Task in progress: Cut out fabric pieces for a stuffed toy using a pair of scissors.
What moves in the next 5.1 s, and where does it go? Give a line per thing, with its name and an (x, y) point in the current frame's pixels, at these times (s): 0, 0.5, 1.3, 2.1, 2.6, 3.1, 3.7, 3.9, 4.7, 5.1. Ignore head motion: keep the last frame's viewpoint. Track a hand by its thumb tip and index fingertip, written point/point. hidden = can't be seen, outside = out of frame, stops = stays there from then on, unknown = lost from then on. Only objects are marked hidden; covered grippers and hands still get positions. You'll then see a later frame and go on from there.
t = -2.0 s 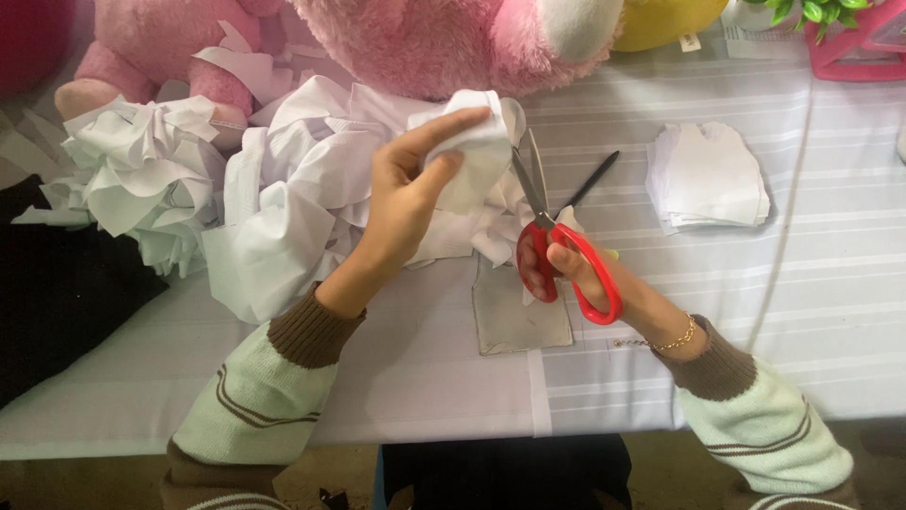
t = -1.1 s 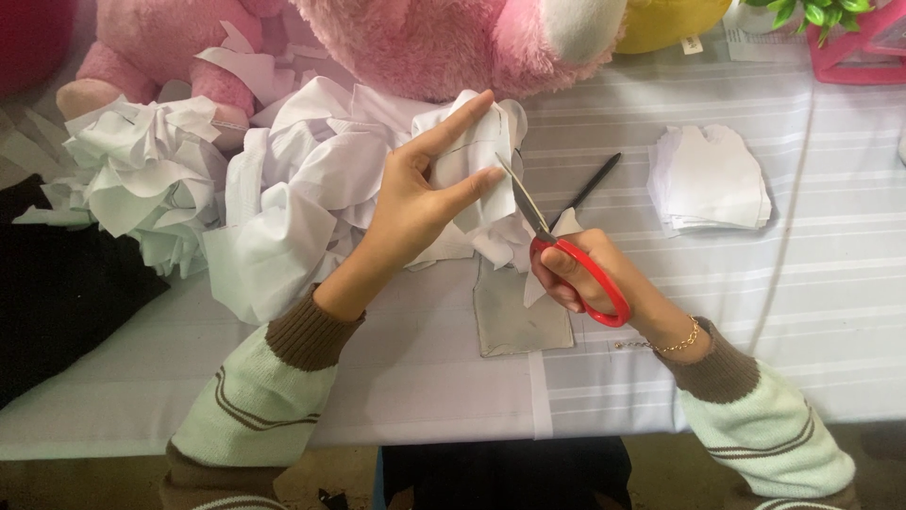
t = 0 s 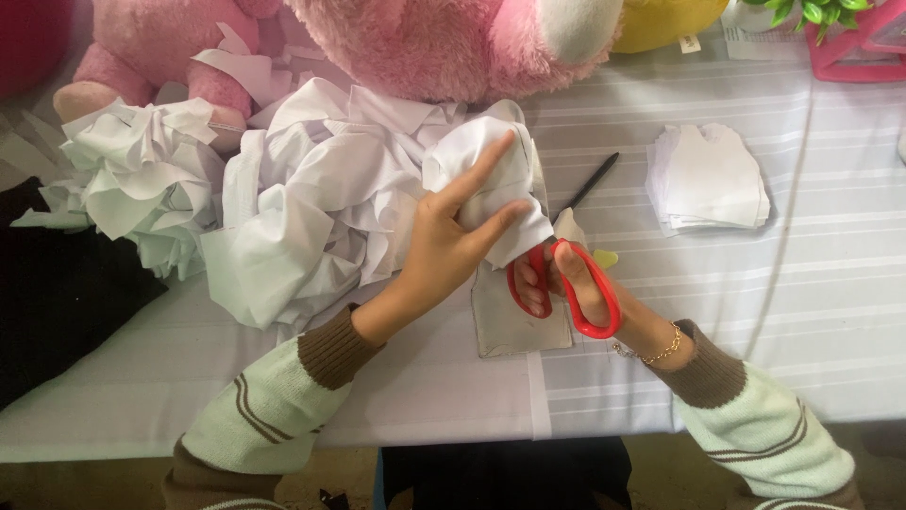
left hand: (526, 208)/(509, 135) (525, 206)/(497, 132) (520, 203)/(490, 126) (517, 206)/(485, 132) (515, 204)/(483, 129) (511, 203)/(479, 128) (499, 190)/(478, 124) (500, 190)/(482, 125) (508, 197)/(491, 132) (510, 200)/(493, 131)

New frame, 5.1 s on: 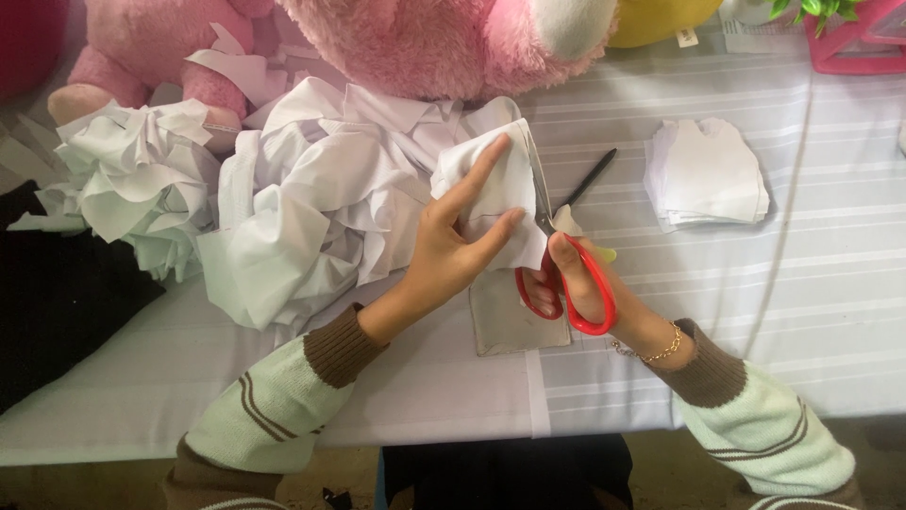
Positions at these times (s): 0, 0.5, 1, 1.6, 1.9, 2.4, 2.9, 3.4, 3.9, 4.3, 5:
white fabric piece with traced outline: (498, 190) (497, 189) (489, 188) (480, 172) (481, 172) (498, 183) (497, 184) (494, 175) (499, 176) (501, 176) (494, 167)
right hand: (558, 233)/(540, 291) (550, 230)/(541, 285) (546, 229)/(541, 283) (541, 236)/(540, 286) (540, 236)/(541, 286) (564, 234)/(540, 290) (555, 230)/(542, 286) (556, 235)/(543, 290) (564, 242)/(541, 295) (558, 239)/(544, 291) (546, 237)/(548, 288)

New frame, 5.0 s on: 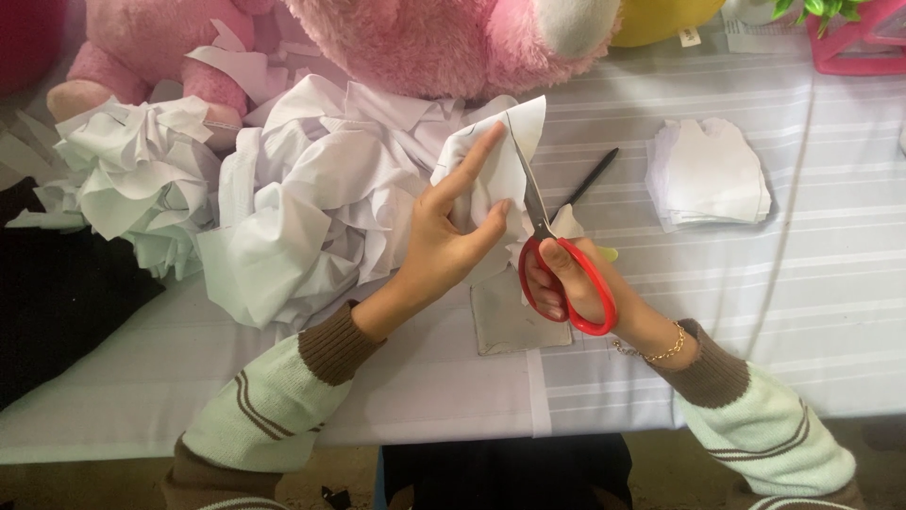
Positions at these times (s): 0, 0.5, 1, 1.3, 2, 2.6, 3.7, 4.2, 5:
red-handled scissors: (546, 239) (544, 242) (552, 237) (552, 237) (558, 236) (556, 235) (550, 235) (551, 236) (563, 251)
white fabric piece with traced outline: (495, 164) (493, 162) (509, 174) (514, 176) (514, 176) (512, 179) (497, 177) (498, 175) (482, 159)
left hand: (505, 203)/(487, 122) (506, 204)/(487, 120) (521, 224)/(509, 134) (527, 229)/(516, 141) (531, 234)/(523, 149) (531, 236)/(523, 151) (522, 212)/(500, 134) (520, 211)/(497, 130) (502, 176)/(501, 115)
right hand: (547, 235)/(549, 286) (557, 233)/(541, 291) (567, 236)/(540, 288) (564, 234)/(542, 286) (570, 232)/(540, 281) (561, 232)/(542, 284) (555, 226)/(542, 283) (550, 228)/(545, 283) (569, 250)/(561, 297)

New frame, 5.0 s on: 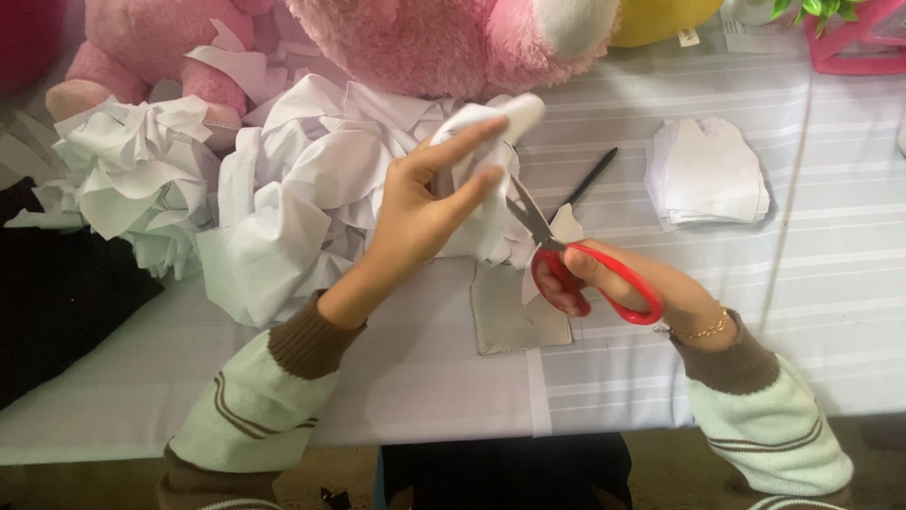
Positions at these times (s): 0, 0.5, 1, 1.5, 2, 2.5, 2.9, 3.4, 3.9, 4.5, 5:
red-handled scissors: (561, 251) (571, 257) (577, 243) (574, 243) (575, 241) (585, 221) (577, 231) (571, 235) (572, 254) stops
white fabric piece with traced outline: (480, 159) (482, 164) (493, 184) (490, 185) (489, 182) (485, 163) (480, 167) (473, 162) (478, 185) (483, 193) (482, 195)
left hand: (500, 176)/(498, 115) (498, 181)/(510, 111) (505, 194)/(519, 121) (510, 210)/(526, 133) (508, 204)/(521, 121) (472, 142)/(473, 85) (477, 149)/(497, 130) (502, 170)/(505, 126) (502, 204)/(525, 147) (495, 220)/(530, 161) (491, 222)/(530, 164)
right hand: (567, 250)/(559, 297) (586, 255)/(577, 305) (586, 246)/(579, 290) (577, 251)/(587, 288) (570, 246)/(591, 284) (584, 220)/(600, 266) (575, 229)/(590, 280) (568, 234)/(583, 281) (582, 261)/(576, 301) (572, 271)/(588, 302) (569, 267)/(590, 300)

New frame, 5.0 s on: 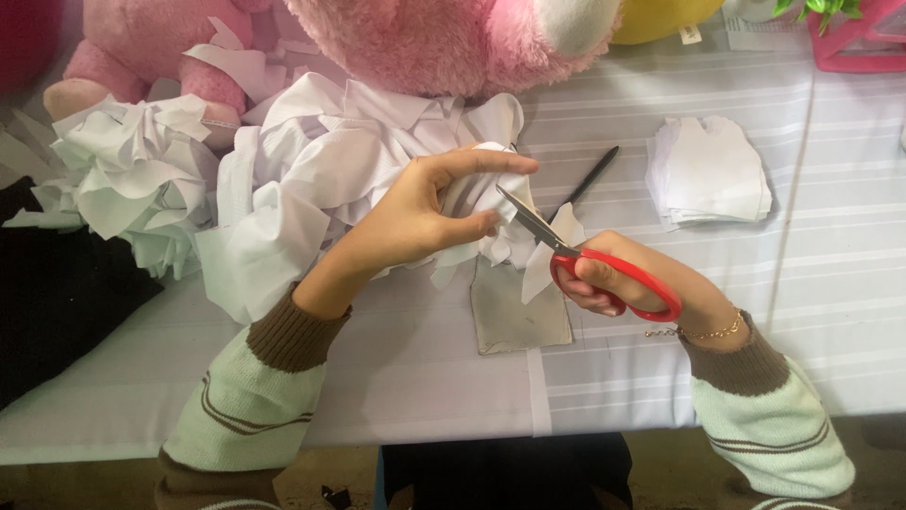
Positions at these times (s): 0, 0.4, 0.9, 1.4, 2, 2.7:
white fabric piece with traced outline: (483, 193) (480, 191) (478, 190) (480, 185) (491, 176) (493, 169)
left hand: (492, 220)/(531, 162) (492, 219)/(529, 160) (493, 217)/(528, 156) (488, 209)/(524, 161) (491, 202)/(521, 140) (506, 190)/(514, 115)
right hand: (570, 266)/(591, 298) (566, 263)/(593, 298) (564, 261)/(595, 296) (563, 259)/(597, 294) (562, 249)/(592, 290) (582, 248)/(573, 296)

